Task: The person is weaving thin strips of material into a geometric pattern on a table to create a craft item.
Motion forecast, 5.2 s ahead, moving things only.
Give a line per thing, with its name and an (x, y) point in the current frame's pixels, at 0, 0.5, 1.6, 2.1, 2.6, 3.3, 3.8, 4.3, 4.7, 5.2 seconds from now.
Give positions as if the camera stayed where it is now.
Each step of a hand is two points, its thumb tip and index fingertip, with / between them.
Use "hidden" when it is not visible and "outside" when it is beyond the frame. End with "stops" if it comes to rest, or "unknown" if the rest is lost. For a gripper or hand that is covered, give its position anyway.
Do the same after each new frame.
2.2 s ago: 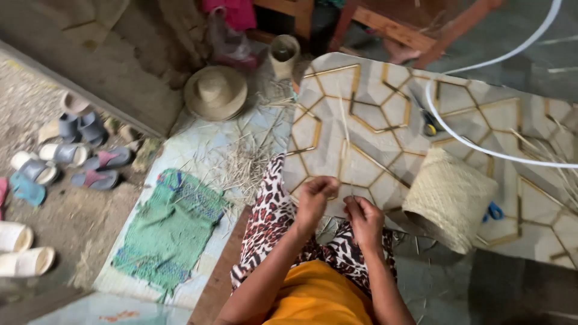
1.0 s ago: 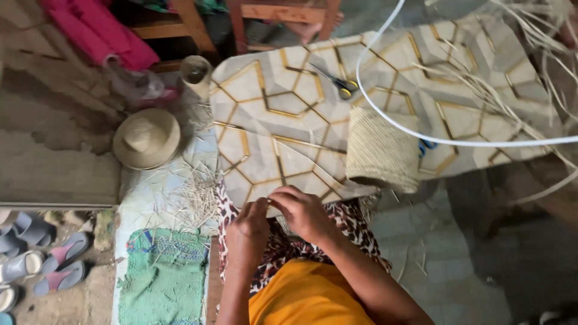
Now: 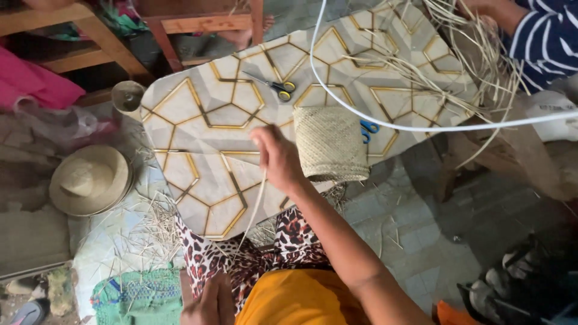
thin pale straw strip: (256, 206) (201, 255) (210, 259) (201, 243) (204, 211) (184, 272) (187, 270) (176, 234) (188, 262) (215, 226)
left hand: (227, 283)/(230, 286) (199, 266)/(205, 267) (209, 260)/(210, 267) (158, 296)/(157, 305) (151, 304)/(171, 281) (191, 271)/(202, 276) (194, 283)/(202, 288) outside (205, 262)/(214, 262) (212, 262)/(222, 264)
right hand: (261, 143)/(255, 139) (204, 260)/(189, 244) (212, 255)/(205, 253) (221, 224)/(219, 227) (241, 189)/(238, 187) (193, 278)/(181, 267) (194, 275)/(192, 271) (236, 193)/(230, 190) (185, 286)/(180, 272) (224, 193)/(222, 185)

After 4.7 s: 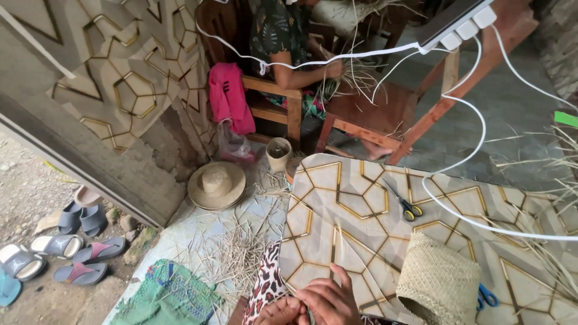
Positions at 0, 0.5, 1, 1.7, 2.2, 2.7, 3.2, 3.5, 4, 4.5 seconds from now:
thin pale straw strip: (296, 293) (322, 281) (336, 287) (316, 276) (342, 278) (336, 279) (340, 276) (338, 277) (337, 278) (341, 286)
left hand: (297, 304)/(303, 310) (308, 308)/(314, 316) (310, 320)/(319, 323) (308, 299)/(312, 291) (327, 315)/(331, 314) (321, 312)/(326, 317) (327, 305)/(330, 310) (329, 308)/(331, 315) (321, 312)/(324, 319) outside
right hand: (301, 309)/(299, 295) (339, 261)/(340, 253) (369, 254)/(366, 251) (315, 301)/(311, 291) (349, 280)/(349, 288) (344, 286)/(342, 291) (347, 286)/(345, 288) (347, 287)/(345, 289) (346, 288)/(344, 290) (349, 294)/(347, 296)

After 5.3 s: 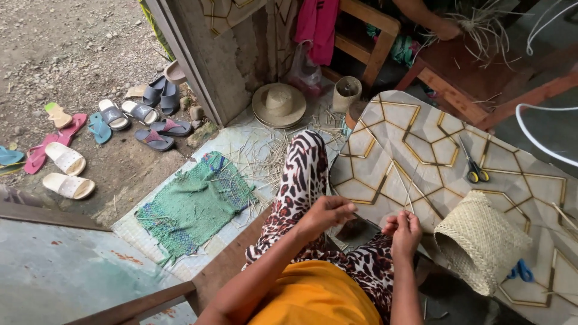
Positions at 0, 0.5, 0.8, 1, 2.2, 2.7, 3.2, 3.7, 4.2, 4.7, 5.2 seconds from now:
thin pale straw strip: (406, 200) (404, 189) (411, 178) (413, 176) hidden hidden hidden hidden hidden hidden hidden
bundle of dried straw strips: hidden hidden hidden hidden (424, 170) (427, 170) (427, 171) (438, 170) (456, 178) (449, 174) (449, 174)
woven straw basket: (481, 240) (481, 240) (481, 240) (481, 240) (481, 240) (481, 240) (481, 240) (481, 240) (481, 240) (481, 240) (520, 234)
left hand: (354, 207)/(354, 210) (260, 144)/(270, 141) (279, 112)/(289, 112) (328, 135)/(335, 136) (390, 183)/(402, 173) (380, 179)/(390, 177) (379, 172)/(390, 170) (384, 172)/(386, 171) (382, 173)/(384, 171) (401, 152)/(398, 157) (413, 153)/(414, 156)
right hand: (402, 212)/(400, 212) (410, 204)/(413, 204) (420, 200)/(425, 203) (425, 200)/(429, 202) (402, 201)/(401, 196) (403, 199)/(402, 195) (401, 199)/(401, 195) (424, 204)/(449, 200) (450, 220)/(469, 214) (475, 223)/(474, 214) (458, 184)/(474, 184)

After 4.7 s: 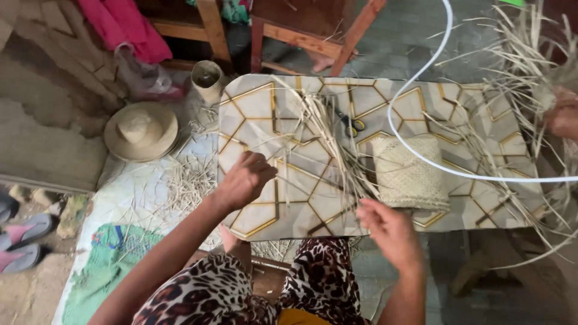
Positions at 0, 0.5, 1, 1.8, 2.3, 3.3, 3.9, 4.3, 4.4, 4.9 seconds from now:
thin pale straw strip: hidden hidden hidden hidden hidden (302, 184) (300, 184) (295, 193) (287, 202) (289, 204)
left hand: (267, 172)/(266, 181) (281, 162)/(284, 161) (263, 162)/(268, 165) (269, 170)/(274, 174) (274, 170)/(277, 176) (289, 187)/(294, 187) (280, 176)/(284, 176) (289, 190)/(292, 190) (285, 197)/(288, 198) (280, 197)/(286, 195)
right hand: (363, 216)/(360, 202) (338, 162)/(351, 153) (340, 170)/(339, 166) (332, 198)/(336, 192) (340, 186)/(342, 177) (308, 188)/(308, 181) (307, 189)/(307, 182) (292, 199)/(290, 202) (289, 204)/(286, 208) (290, 209)/(286, 204)

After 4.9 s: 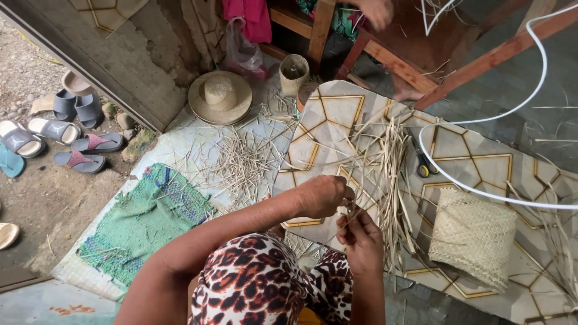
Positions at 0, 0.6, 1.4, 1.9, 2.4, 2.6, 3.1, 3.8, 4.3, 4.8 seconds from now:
thin pale straw strip: (350, 213) (355, 224) (359, 231) (361, 231) (366, 230) (354, 216) (303, 154) (307, 248) (314, 288) (310, 302)
left hand: (345, 203)/(350, 203) (330, 206)/(338, 209) (339, 216)/(339, 214) (340, 219)/(339, 216) (341, 224)/(337, 223) (346, 218)/(337, 217) (287, 155)/(293, 154) (305, 249)/(308, 252) (317, 303)/(314, 304) (301, 304)/(308, 304)
right hand: (350, 218)/(348, 212) (356, 219)/(354, 210) (360, 218)/(351, 209) (361, 218)/(349, 208) (367, 220)/(352, 211) (392, 223)/(365, 220) (398, 207)/(402, 201) (394, 218)/(406, 210) (317, 295)/(314, 283) (318, 306)/(317, 292)

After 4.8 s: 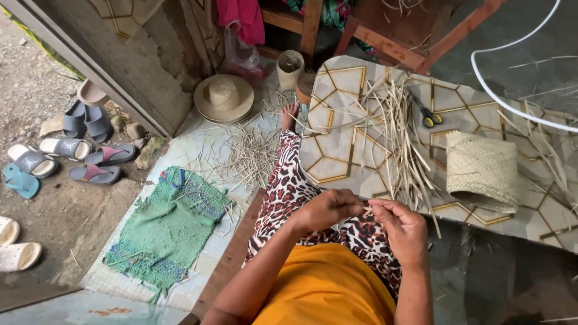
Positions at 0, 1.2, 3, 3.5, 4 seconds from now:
bundle of dried straw strips: (403, 149) (403, 149) (412, 137) (403, 114) (403, 114)
thin pale straw strip: (368, 209) (374, 152) hidden hidden hidden
left hand: (361, 211)/(365, 214) (358, 162)/(358, 160) (415, 150)/(454, 125) unknown
right hand: (376, 208)/(371, 201) (392, 141)/(400, 135) (419, 136)/(424, 129) (365, 140)/(369, 140) (375, 129)/(374, 133)

